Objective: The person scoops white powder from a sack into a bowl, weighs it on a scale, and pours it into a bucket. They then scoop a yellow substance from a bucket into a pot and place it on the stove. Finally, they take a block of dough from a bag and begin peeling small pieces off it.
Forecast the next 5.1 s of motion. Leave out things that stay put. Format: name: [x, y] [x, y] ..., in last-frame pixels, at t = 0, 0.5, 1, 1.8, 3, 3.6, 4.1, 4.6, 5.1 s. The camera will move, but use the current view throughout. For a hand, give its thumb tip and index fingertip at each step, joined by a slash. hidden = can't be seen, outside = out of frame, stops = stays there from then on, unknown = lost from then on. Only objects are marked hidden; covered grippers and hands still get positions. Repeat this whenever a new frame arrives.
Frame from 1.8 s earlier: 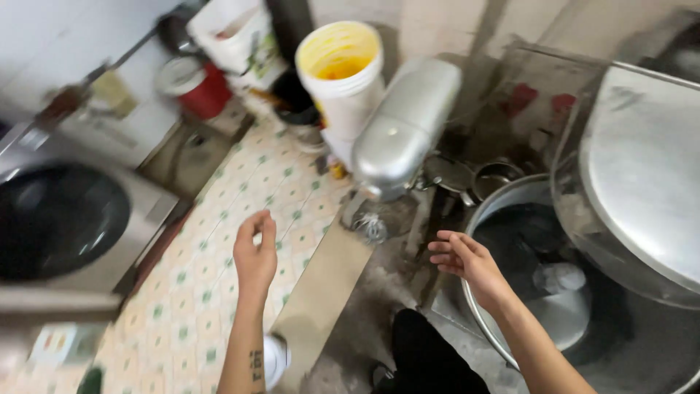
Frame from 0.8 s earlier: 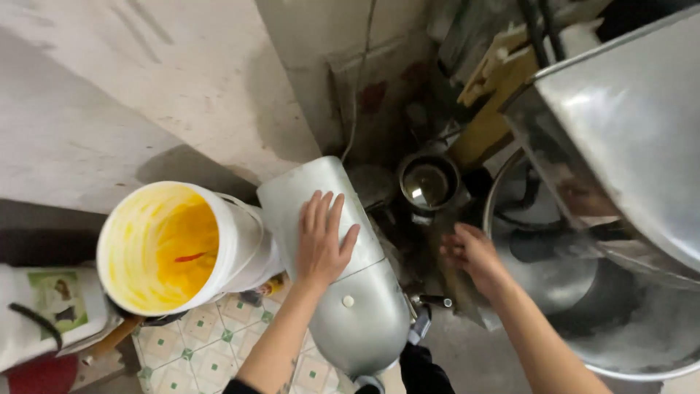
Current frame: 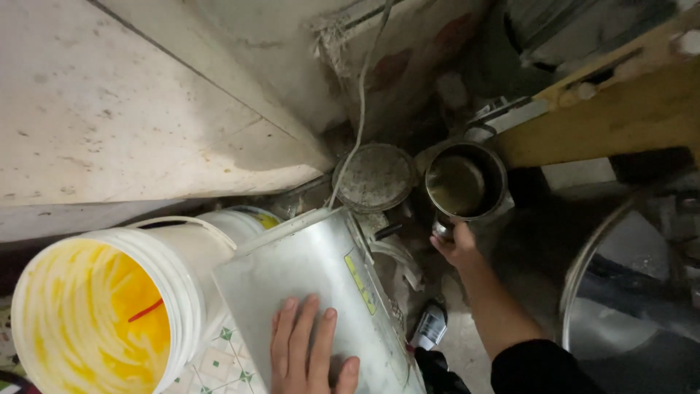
steel two-handled pot: [466, 182] [464, 174] hidden hidden outside outside outside outside outside
red-handled metal spoon: [154, 306] [154, 306] [154, 306] [154, 306] [154, 306] [154, 306] [214, 268] [192, 236] [204, 288]
left hand: [352, 357]/[332, 312] [352, 348]/[339, 308] outside outside outside outside [215, 274]/[216, 278] [186, 252]/[183, 241] [183, 298]/[191, 292]
right hand: [453, 215]/[445, 221] [463, 222]/[452, 212] outside outside outside outside outside outside outside

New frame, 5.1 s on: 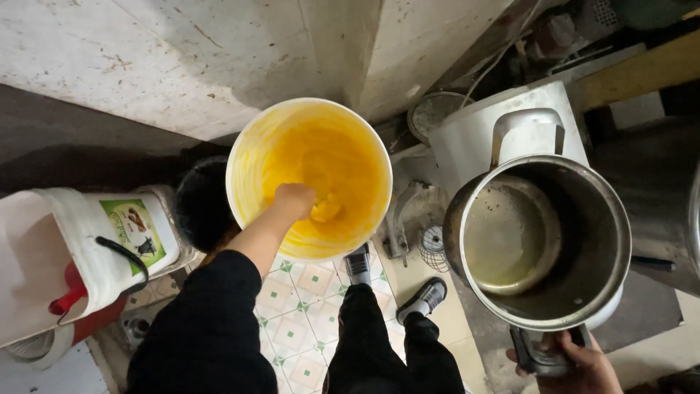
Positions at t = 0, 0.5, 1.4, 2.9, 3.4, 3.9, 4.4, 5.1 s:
steel two-handled pot: [540, 243] [526, 234] [357, 238] outside outside outside outside outside
red-handled metal spoon: [316, 201] [326, 208] [323, 259] outside outside outside outside outside
lump of yellow butter: hidden [348, 207] [367, 247] outside outside outside outside outside
left hand: [302, 207]/[304, 205] [318, 211]/[304, 214] [309, 297]/[302, 274] outside outside outside outside outside
right hand: [562, 337]/[542, 308] [557, 337]/[539, 301] [414, 299]/[413, 293] outside outside outside outside outside

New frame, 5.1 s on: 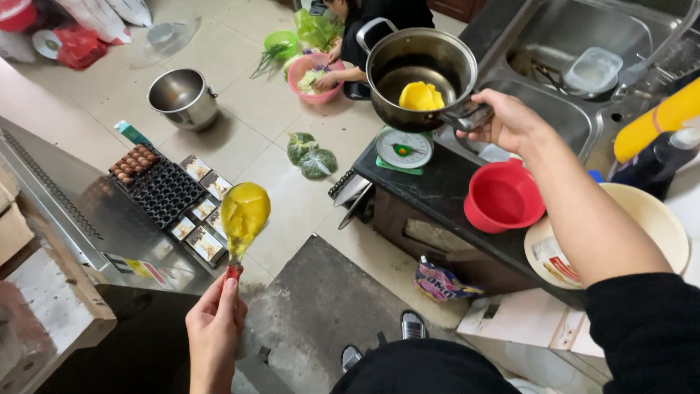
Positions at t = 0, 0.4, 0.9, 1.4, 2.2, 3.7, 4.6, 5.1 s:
steel two-handled pot: [421, 79] [421, 80] [421, 80] [422, 79] [328, 238] [323, 268] [389, 122] [425, 71]
red-handled metal spoon: [236, 258] [240, 254] [251, 251] [248, 245] [286, 251] [293, 299] [210, 261] [250, 256]
lump of yellow butter: [421, 97] [422, 95] [422, 95] [422, 98] [343, 252] [341, 296] [381, 158] [412, 93]
left hand: [232, 281]/[238, 266] [236, 275]/[242, 262] [246, 272]/[250, 257] [243, 268]/[247, 252] [244, 286]/[260, 258] [280, 314]/[278, 322] [195, 286]/[214, 274] [235, 278]/[248, 267]
right hand: [472, 99]/[463, 108] [494, 89]/[481, 107] [504, 89]/[492, 101] [469, 103]/[461, 111] [395, 230]/[396, 235] [386, 254]/[385, 258] [458, 139]/[467, 145] [485, 85]/[486, 89]

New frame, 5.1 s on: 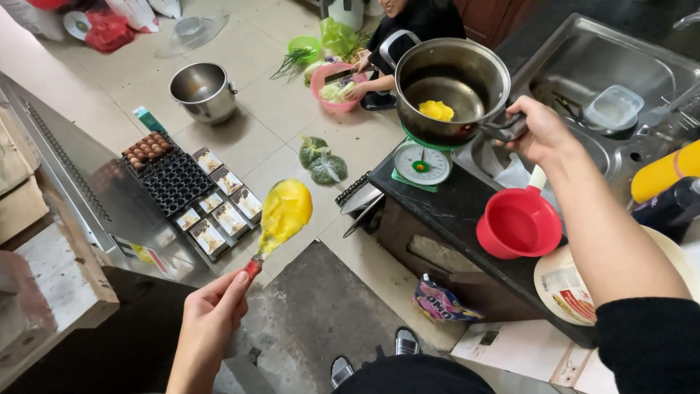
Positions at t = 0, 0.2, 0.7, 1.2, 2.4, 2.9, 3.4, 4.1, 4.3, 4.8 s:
red-handled metal spoon: [261, 254] [251, 259] [256, 264] [249, 269] [220, 362] outside outside outside outside outside
left hand: [246, 274]/[258, 265] [238, 280]/[252, 271] [241, 286]/[253, 275] [234, 289]/[247, 277] [230, 358]/[252, 349] outside outside outside outside outside
right hand: [509, 110]/[509, 115] [506, 115]/[506, 120] [503, 111]/[498, 121] [527, 112]/[514, 126] [436, 206]/[426, 213] [321, 348]/[315, 348] outside outside outside outside

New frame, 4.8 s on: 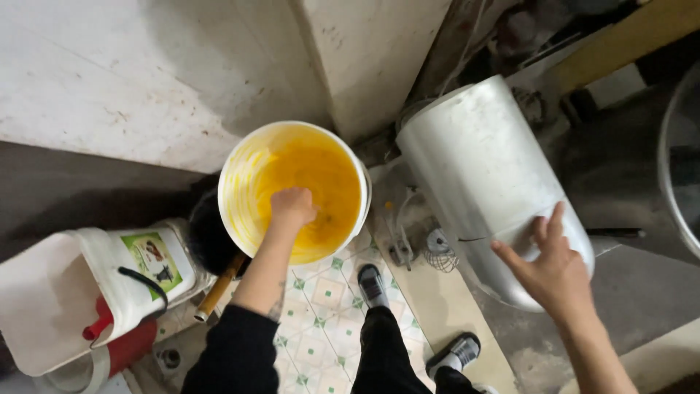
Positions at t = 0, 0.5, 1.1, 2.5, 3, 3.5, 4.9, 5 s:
red-handled metal spoon: [318, 213] [394, 311] hidden hidden hidden hidden hidden hidden
left hand: [320, 209]/[304, 202] [641, 393]/[617, 314] outside outside outside outside outside outside
right hand: [493, 244]/[561, 201] [591, 271]/[556, 247] outside unknown

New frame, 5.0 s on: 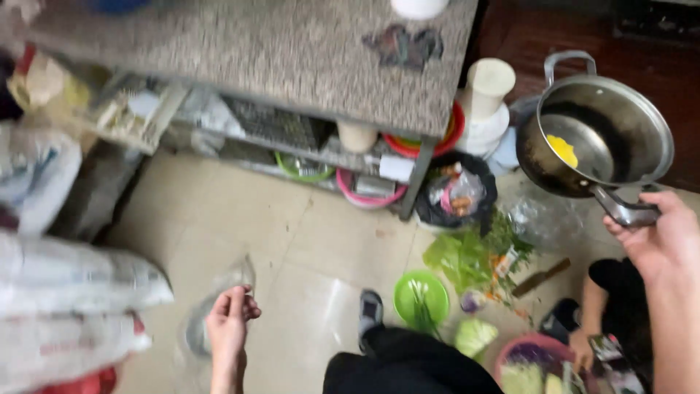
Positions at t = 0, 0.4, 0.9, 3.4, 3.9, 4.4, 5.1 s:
steel two-handled pot: [597, 136] [613, 103] [647, 113] outside stops
lump of yellow butter: [561, 151] [564, 101] [591, 88] outside outside outside hidden
left hand: [238, 287]/[249, 290] [308, 133]/[310, 144] [376, 66]/[379, 74] unknown
right hand: [642, 194]/[642, 196] [645, 168]/[646, 174] [649, 192]/[646, 194] outside outside outside [433, 49]/[422, 55]

